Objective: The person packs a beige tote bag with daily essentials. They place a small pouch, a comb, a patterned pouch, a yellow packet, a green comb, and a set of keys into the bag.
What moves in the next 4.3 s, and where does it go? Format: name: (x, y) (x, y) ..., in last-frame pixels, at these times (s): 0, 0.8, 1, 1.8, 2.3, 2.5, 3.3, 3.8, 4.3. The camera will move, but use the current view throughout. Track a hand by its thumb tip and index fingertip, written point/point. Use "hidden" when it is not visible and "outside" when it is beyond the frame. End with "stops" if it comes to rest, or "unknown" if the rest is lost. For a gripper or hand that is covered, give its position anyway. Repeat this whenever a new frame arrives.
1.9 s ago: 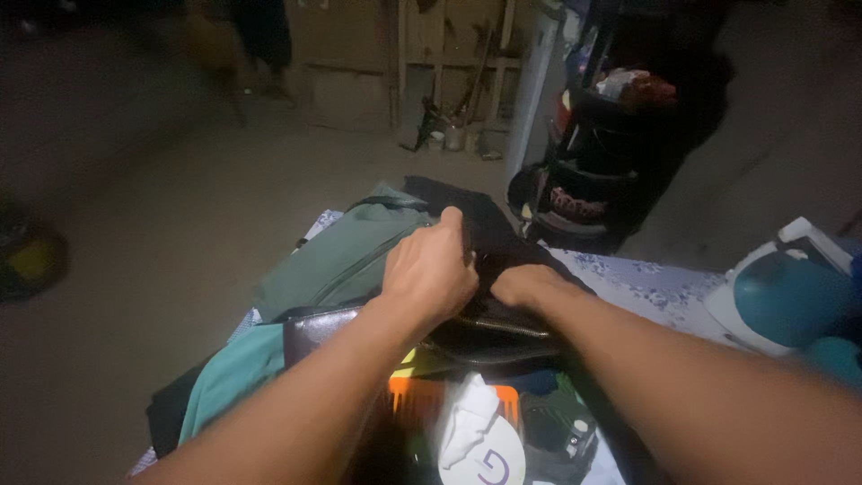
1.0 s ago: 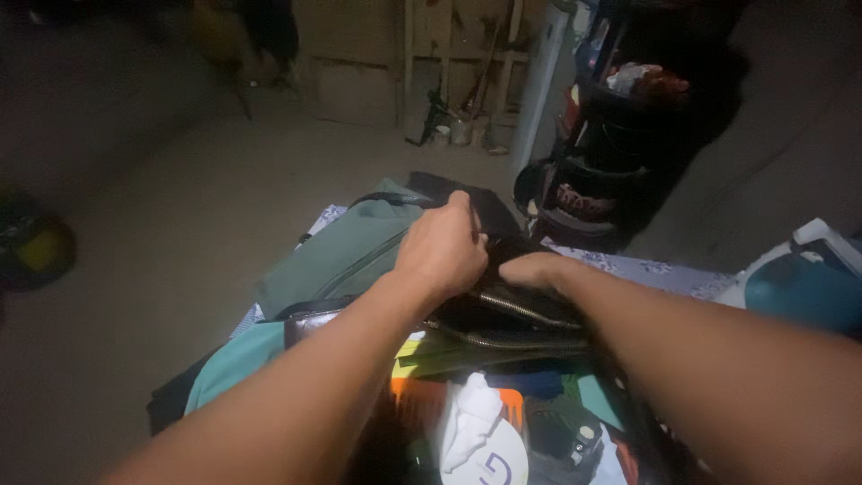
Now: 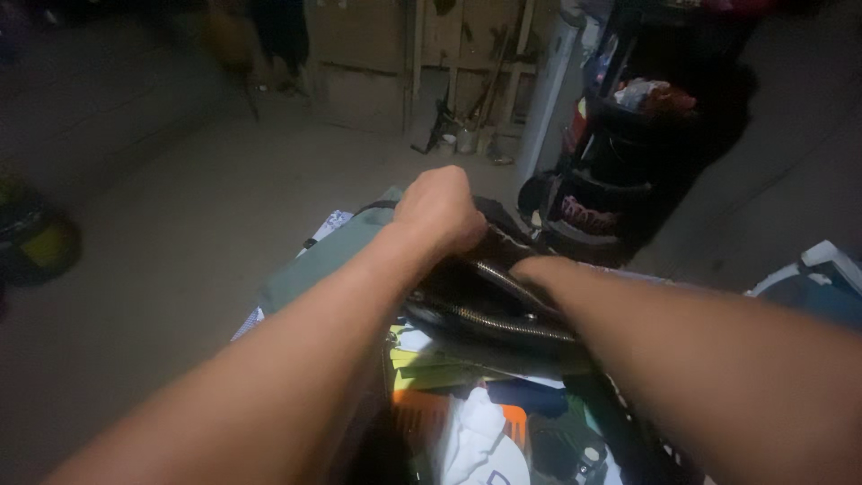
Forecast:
black leather zip handbag: (492, 302) (492, 315) (485, 311) (496, 328) (510, 337) (510, 335) (497, 335) (501, 336) (502, 322)
left hand: (469, 218)/(457, 210) (464, 228)/(463, 226) (460, 230)/(457, 228) (498, 251)/(492, 215) (511, 265)/(507, 225) (506, 264)/(502, 229) (496, 269)/(494, 238) (495, 272)/(492, 240) (494, 252)/(495, 235)
right hand: (513, 298)/(517, 300) (512, 305)/(513, 302) (499, 309)/(500, 302) (494, 276)/(494, 258) (518, 273)/(512, 253) (519, 274)/(512, 252) (445, 269)/(443, 259) (455, 253)/(445, 255) (512, 244)/(490, 251)

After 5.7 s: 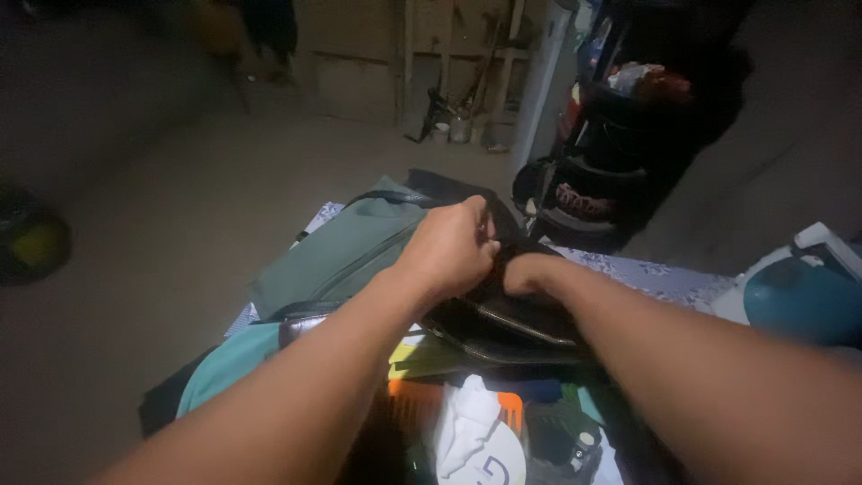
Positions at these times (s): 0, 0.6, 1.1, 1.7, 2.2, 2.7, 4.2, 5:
black leather zip handbag: (498, 310) (476, 284) (482, 336) stops
long brown zip wallet: (303, 330) (303, 330) (341, 412) (329, 395) (320, 345) (312, 314) (326, 351) (336, 372)
small silver coins: hidden hidden (438, 106) hidden hidden (423, 238) hidden hidden
left hand: (497, 246)/(484, 233) (444, 233)/(422, 214) (370, 344)/(353, 323) (332, 288)/(322, 296) (301, 230)/(299, 241) (255, 222)/(266, 230) (271, 245)/(285, 264) (297, 254)/(306, 278)
right hand: (505, 289)/(506, 292) (469, 252)/(465, 253) (423, 100)/(443, 140) (344, 301)/(364, 294) (363, 315)/(391, 322) (418, 213)/(398, 219) (375, 305)/(347, 279) (370, 310)/(357, 297)

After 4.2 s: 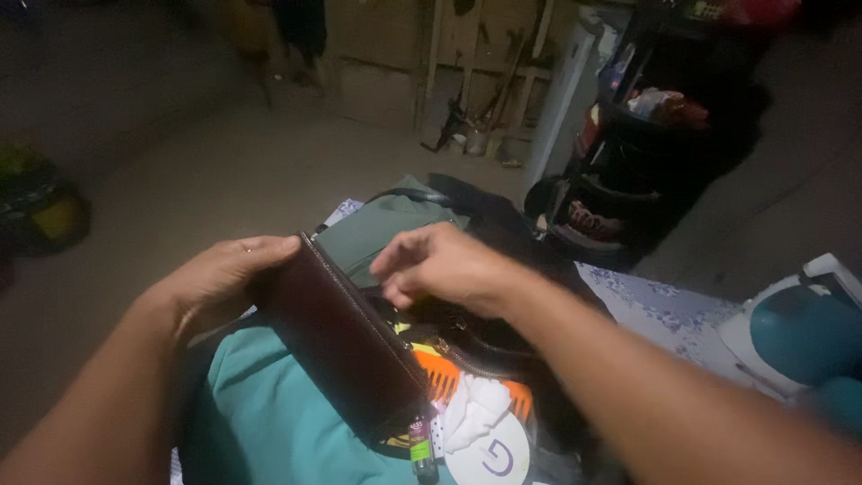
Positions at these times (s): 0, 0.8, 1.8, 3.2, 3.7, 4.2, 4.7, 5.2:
long brown zip wallet: (343, 342) (353, 361) (359, 381) (364, 402) (365, 403) (355, 400) (350, 402) (347, 402)
left hand: (297, 238)/(305, 258) (321, 248)/(324, 273) (343, 276)/(344, 293) (409, 228)/(390, 248) (382, 335)/(366, 317) (372, 321)/(360, 305) stops
right hand: (391, 303)/(365, 277) (387, 306)/(375, 293) (400, 338)/(398, 332) (411, 286)/(404, 275) (411, 326)/(397, 310) (394, 367)/(390, 342) (397, 398)/(393, 373) (420, 444)/(424, 432)

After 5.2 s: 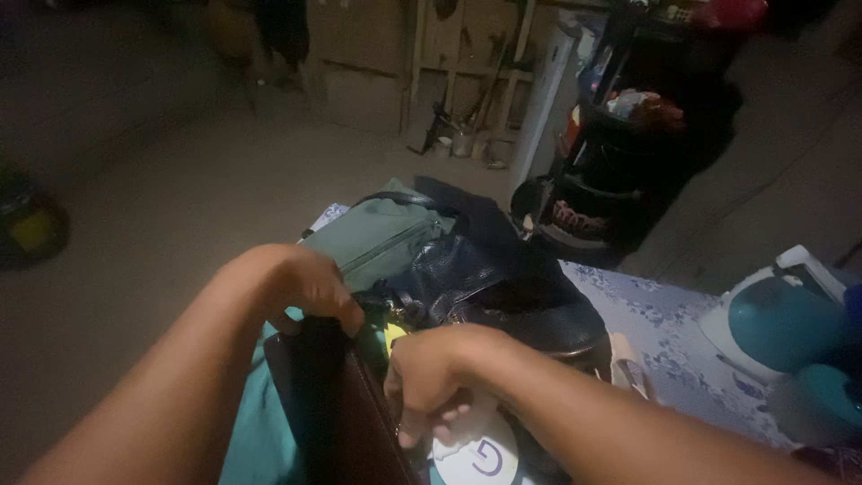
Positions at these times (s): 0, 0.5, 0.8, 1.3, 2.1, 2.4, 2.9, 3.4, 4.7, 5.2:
black leather zip handbag: (505, 290) (505, 290) (505, 290) (505, 290) (531, 320) (523, 315) (525, 330) (537, 322) (529, 317) (487, 238)
long brown zip wallet: (334, 407) (337, 407) (337, 405) (345, 409) (359, 397) stops
left hand: (354, 327)/(344, 316) (355, 327)/(348, 313) (356, 326)/(349, 313) (345, 337)/(351, 316) (507, 271)/(498, 234) (475, 234)/(469, 234) (495, 400)/(529, 265) (490, 343)/(523, 283) (477, 316)/(502, 271) (419, 202)/(429, 185)
right hand: (408, 446)/(413, 434) (414, 452)/(422, 437) (407, 431)/(415, 427) (377, 326)/(366, 326) (531, 177)/(525, 169) (531, 302)/(523, 304) (509, 319)/(517, 311) (534, 284)/(559, 300) (512, 280)/(525, 285) (581, 143)/(591, 149)

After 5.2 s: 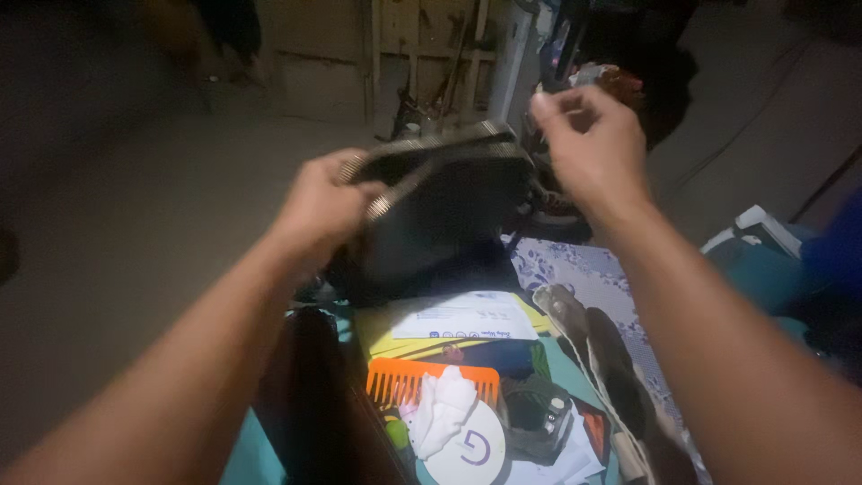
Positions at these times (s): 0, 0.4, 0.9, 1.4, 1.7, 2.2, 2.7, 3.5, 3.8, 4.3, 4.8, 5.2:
black leather zip handbag: (434, 216) (409, 198) (424, 236) (446, 157) (489, 83) (603, 74) (620, 178) (590, 276) (585, 282) (599, 290) (599, 281) (630, 281)
left hand: (373, 186)/(383, 169) (326, 151)/(349, 134) (383, 207)/(387, 182) (376, 149)/(304, 65) (420, 215)/(362, 139) (367, 263)/(353, 226) (284, 227)/(267, 224) (448, 157)/(444, 140) (490, 203)/(500, 194) (481, 159)/(487, 129) (477, 260)/(490, 251) (543, 352)/(540, 353)
right hand: (532, 110)/(543, 117) (488, 180)/(523, 99) (492, 205)/(530, 157) (521, 138)/(521, 123) (586, 52)/(574, 65) (697, 40)/(672, 39) (673, 171)/(711, 164) (597, 305)/(609, 305) (577, 281)/(603, 244) (558, 175)/(549, 185) (658, 266)/(658, 269) (632, 273)/(621, 280)

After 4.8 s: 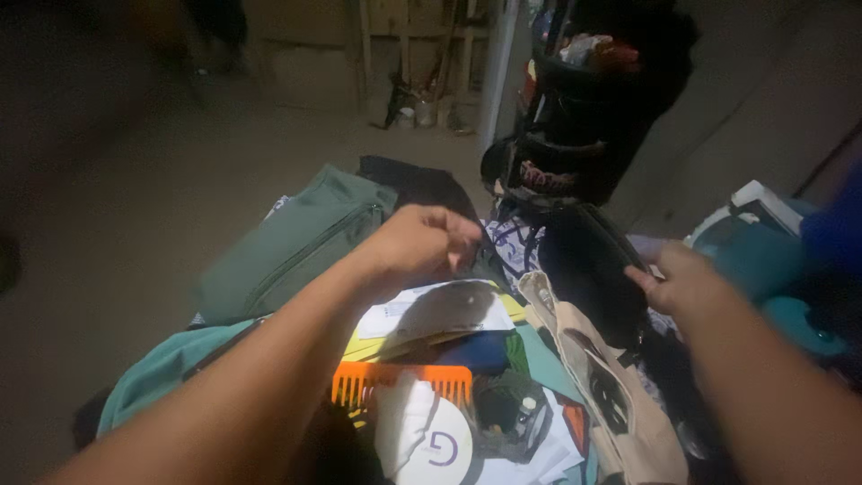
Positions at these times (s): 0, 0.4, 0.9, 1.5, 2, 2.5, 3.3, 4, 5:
black leather zip handbag: (593, 269) (573, 316) stops
beige canvas tote bag: (606, 391) (606, 391) (651, 428) (687, 437) (679, 412) (691, 379) (524, 151) (415, 144) (420, 190)
left hand: (459, 252)/(474, 242) (526, 348)/(524, 348) (575, 368)/(561, 366) (605, 434)/(645, 404) (593, 425)/(608, 398) (621, 363)/(631, 356) (515, 174)/(509, 159) (276, 57)/outside (285, 131)/(321, 60)
right hand: (656, 252)/(656, 255) (627, 261)/(616, 268) (631, 424)/(623, 400) (700, 430)/(677, 408) (719, 378)/(736, 343) (739, 293)/(743, 278) outside outside (320, 431)/(374, 370)

